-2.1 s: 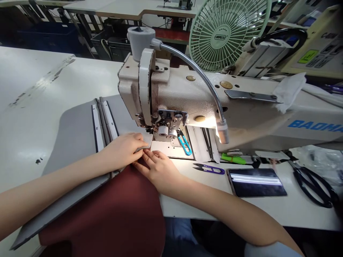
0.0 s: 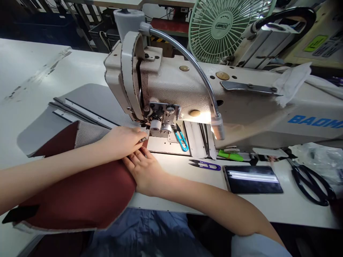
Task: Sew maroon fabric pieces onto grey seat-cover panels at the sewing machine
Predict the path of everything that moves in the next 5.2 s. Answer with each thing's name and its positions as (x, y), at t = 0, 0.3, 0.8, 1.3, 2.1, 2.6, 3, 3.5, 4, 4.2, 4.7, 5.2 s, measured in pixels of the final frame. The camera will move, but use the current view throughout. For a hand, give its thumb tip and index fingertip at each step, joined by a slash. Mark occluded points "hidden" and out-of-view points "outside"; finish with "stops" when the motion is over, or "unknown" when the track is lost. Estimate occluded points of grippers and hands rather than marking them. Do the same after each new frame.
grey and maroon seat-cover panel with white strips: (80, 118) (83, 113) (87, 113) (86, 115) (86, 114) (86, 115) (86, 117) (82, 113) (86, 115) (88, 115) (85, 115) (84, 113)
maroon fabric piece with grey backing: (83, 196) (90, 185) (96, 188) (104, 179) (104, 179) (103, 179) (103, 182) (106, 169) (109, 168) (111, 170) (111, 170) (115, 159)
left hand: (141, 141)/(141, 140) (144, 137)/(142, 136) (118, 156)/(121, 156) (130, 149)/(145, 138) (130, 149)/(145, 140) (130, 149)/(143, 141) (130, 150)/(143, 139) (135, 140)/(146, 132) (138, 141)/(145, 133) (140, 141)/(146, 137) (138, 141)/(146, 138) (139, 135)/(142, 137)
right hand: (129, 176)/(123, 154) (131, 166)/(124, 151) (127, 196)/(113, 184) (127, 192)/(115, 181) (127, 193)/(115, 181) (128, 193)/(116, 181) (126, 193)/(115, 181) (134, 179)/(122, 171) (136, 173)/(123, 167) (136, 173)/(123, 168) (135, 173)/(123, 167) (139, 161)/(125, 157)

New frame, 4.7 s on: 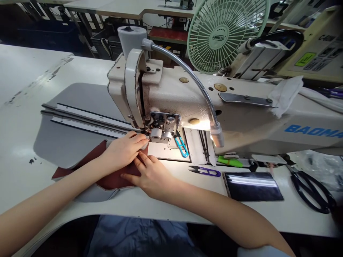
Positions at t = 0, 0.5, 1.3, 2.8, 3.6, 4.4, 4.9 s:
grey and maroon seat-cover panel with white strips: (86, 121) (85, 120) hidden (90, 98) (94, 88) (91, 91) (90, 89)
maroon fabric piece with grey backing: (110, 177) (114, 166) (127, 158) (103, 134) (106, 121) stops
right hand: (134, 180)/(122, 174) (138, 167)/(124, 164) (133, 171)/(127, 161) (130, 173)/(131, 156) (133, 157)/(135, 143) (135, 156)/(134, 142) (136, 154)/(133, 145)

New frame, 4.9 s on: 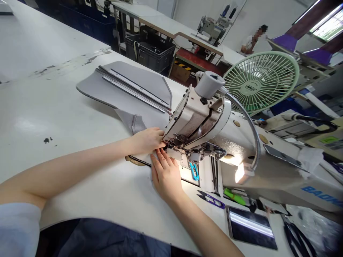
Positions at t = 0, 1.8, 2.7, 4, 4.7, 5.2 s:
grey and maroon seat-cover panel with white strips: (131, 93) (92, 156) (113, 144) (105, 144) (106, 146) (111, 145)
maroon fabric piece with grey backing: (134, 123) outside (49, 230) (43, 235) (30, 238) (40, 235)
white plastic strip with black edge: hidden hidden hidden (196, 230) (171, 241) outside
left hand: (159, 142)/(159, 146) (111, 155)/(124, 152) (151, 167)/(150, 164) (148, 176)/(142, 178) (150, 175)/(146, 176) unknown
right hand: (153, 166)/(151, 155) (147, 175)/(143, 171) (180, 168)/(179, 164) (198, 240)/(196, 240) outside (179, 193)/(173, 187)

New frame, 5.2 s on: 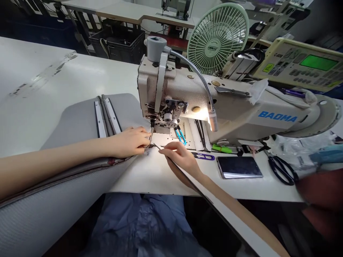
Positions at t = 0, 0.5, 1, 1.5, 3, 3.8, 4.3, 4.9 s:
grey and maroon seat-cover panel with white strips: (98, 130) (102, 127) (105, 125) (105, 125) (105, 127) (107, 122) (104, 121) (102, 120)
maroon fabric piece with grey backing: (61, 199) (67, 193) (82, 182) (82, 182) (79, 189) (82, 183) (87, 184) (92, 185)
white plastic strip with black edge: (212, 200) (139, 192) (142, 185) (142, 185) (140, 185) (143, 184) (142, 181) (143, 169)
right hand: (168, 152)/(163, 150) (146, 157)/(144, 155) (146, 156)/(143, 151) (146, 155)/(144, 153) (147, 153)/(143, 150) (150, 151)/(145, 149) (139, 166)/(139, 150) (143, 155)/(146, 144)

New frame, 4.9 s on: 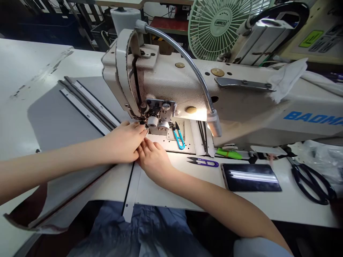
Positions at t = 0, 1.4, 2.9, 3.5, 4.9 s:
grey and maroon seat-cover panel with white strips: (80, 125) (84, 115) (89, 101) (86, 91) (94, 79)
maroon fabric piece with grey backing: (67, 200) (91, 175) (92, 142) (105, 132) (114, 115)
white plastic strip with black edge: (134, 175) (137, 163) hidden hidden hidden
left hand: (136, 146)/(140, 142) (141, 142)/(146, 134) unknown
right hand: (135, 160)/(138, 147) (133, 167)/(139, 153) (143, 155)/(143, 158) (148, 146)/(146, 145) (151, 138)/(144, 137)

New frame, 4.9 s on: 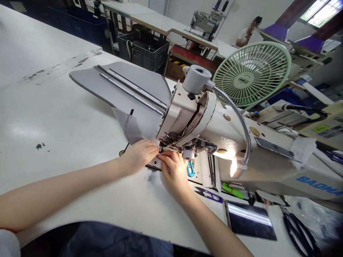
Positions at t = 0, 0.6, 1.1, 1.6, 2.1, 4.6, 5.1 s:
grey and maroon seat-cover panel with white strips: (129, 93) (119, 104) (47, 192) outside (46, 212) hidden hidden
maroon fabric piece with grey backing: (134, 128) (120, 131) (120, 145) (121, 165) (122, 193) hidden hidden
left hand: (154, 153)/(157, 156) (141, 145)/(143, 140) outside unknown
right hand: (165, 161)/(157, 158) (165, 162)/(158, 160) (136, 165)/(132, 162) (93, 160)/(105, 158) (128, 172)/(129, 157) unknown

